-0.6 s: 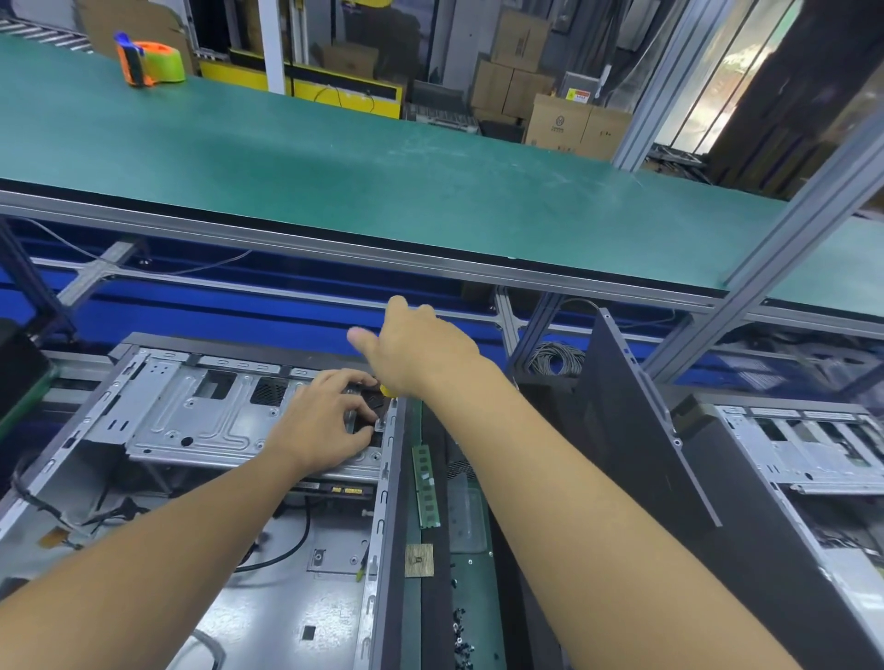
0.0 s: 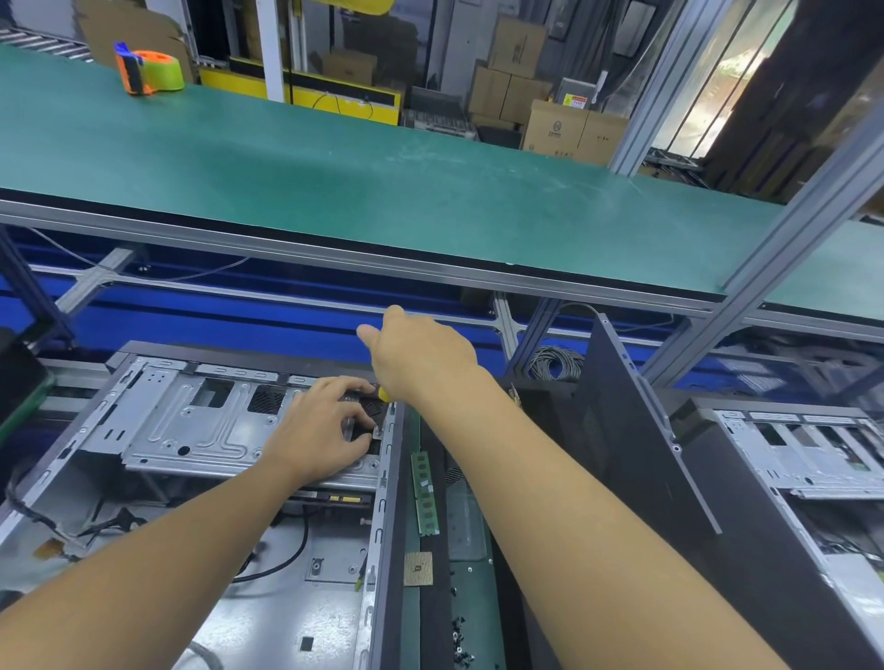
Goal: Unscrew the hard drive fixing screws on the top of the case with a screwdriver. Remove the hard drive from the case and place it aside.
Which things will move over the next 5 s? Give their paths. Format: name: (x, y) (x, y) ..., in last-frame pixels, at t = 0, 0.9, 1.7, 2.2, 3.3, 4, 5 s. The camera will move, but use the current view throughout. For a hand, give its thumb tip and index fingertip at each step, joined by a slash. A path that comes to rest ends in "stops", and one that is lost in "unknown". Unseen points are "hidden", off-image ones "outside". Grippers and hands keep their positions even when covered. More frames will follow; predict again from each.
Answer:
green and yellow screwdriver: (385, 394) (386, 398) (386, 384) (411, 362) (377, 413) (423, 570) (399, 604)
left hand: (368, 436)/(370, 434) (367, 437)/(368, 435) (379, 439)/(376, 427) (377, 426)/(368, 428) (293, 462)/(309, 451) (312, 512)/(323, 450) (323, 496)/(305, 485)
right hand: (378, 337)/(390, 334) (370, 337)/(390, 330) (392, 343)/(394, 329) (428, 321)/(429, 314) (417, 404)/(441, 403) (424, 603)/(410, 578) (387, 628)/(384, 605)

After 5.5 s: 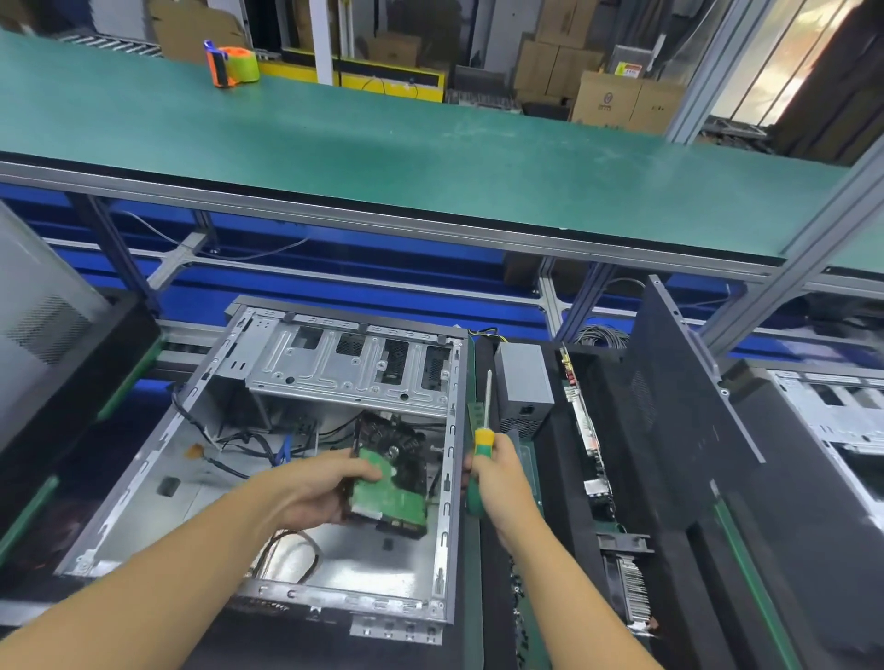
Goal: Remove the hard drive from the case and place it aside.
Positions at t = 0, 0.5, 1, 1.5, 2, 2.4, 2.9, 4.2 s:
green and yellow screwdriver: (483, 441) (512, 413) (633, 491) (618, 545) (668, 601) (651, 593) (628, 559) (583, 504)
hard drive with green circuit board: (389, 474) (428, 402) (588, 488) (599, 565) (651, 590) (630, 583) (587, 547) (544, 530)
left hand: (385, 480)/(385, 476) (420, 421)/(415, 405) (577, 492)/(561, 447) (599, 544)/(603, 545) (531, 559)/(520, 553) (545, 557)/(520, 554) (569, 526)/(562, 529) (515, 460)/(508, 450)
right hand: (473, 463)/(469, 453) (479, 404)/(474, 417) (590, 481)/(619, 503) (569, 558)/(605, 515) (621, 622)/(683, 579) (607, 621)/(658, 564) (585, 566)/(634, 526) (563, 511)/(587, 519)

